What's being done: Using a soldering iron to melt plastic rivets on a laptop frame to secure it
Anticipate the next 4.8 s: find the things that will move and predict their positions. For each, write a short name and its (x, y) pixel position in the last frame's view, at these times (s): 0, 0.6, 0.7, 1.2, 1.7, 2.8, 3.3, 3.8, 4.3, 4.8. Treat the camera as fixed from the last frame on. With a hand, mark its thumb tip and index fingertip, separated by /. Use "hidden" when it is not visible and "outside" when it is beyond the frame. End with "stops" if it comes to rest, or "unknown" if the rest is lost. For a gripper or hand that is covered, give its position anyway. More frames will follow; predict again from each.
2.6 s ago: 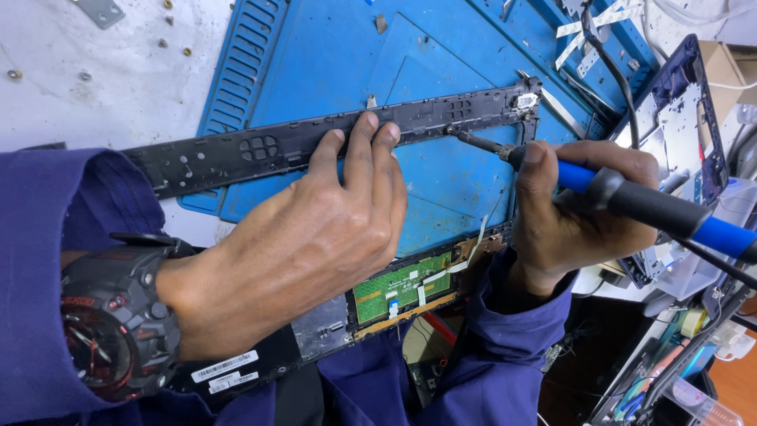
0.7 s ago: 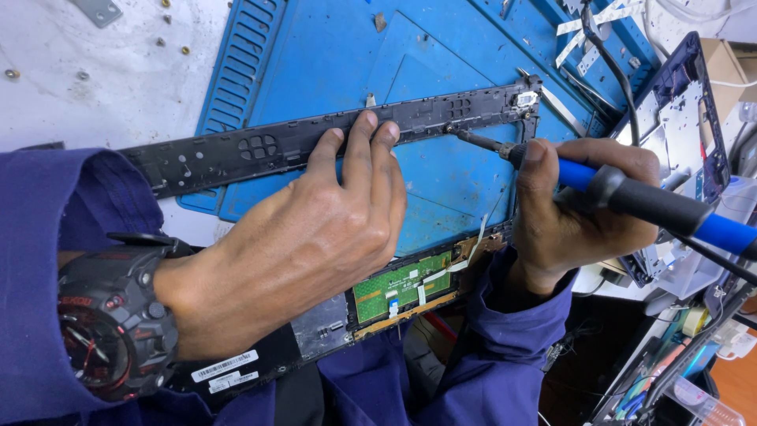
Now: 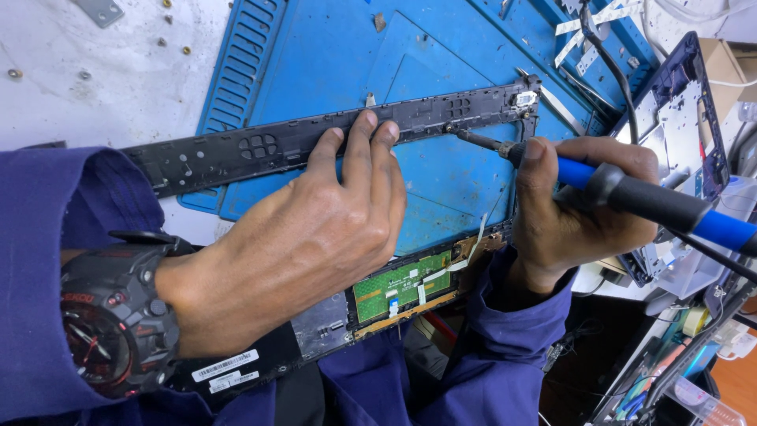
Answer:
blue and black soldering iron: (604, 183) (605, 183) (605, 183) (606, 181) (605, 183) (605, 184) (598, 188) (595, 189) (591, 190) (564, 188)
left hand: (363, 192)/(389, 142) (361, 194)/(388, 142) (362, 194)/(388, 144) (363, 198)/(388, 145) (362, 196)/(388, 143) (366, 192)/(388, 144) (361, 192)/(387, 143) (363, 194)/(386, 143) (363, 194)/(389, 144) (379, 237)/(400, 156)
right hand: (544, 135)/(565, 153) (545, 133)/(563, 153) (544, 134)/(564, 153) (544, 135)/(566, 152) (544, 136)/(564, 153) (543, 136)/(565, 151) (539, 139)/(563, 154) (536, 142)/(561, 157) (533, 140)/(559, 158) (515, 156)/(542, 160)

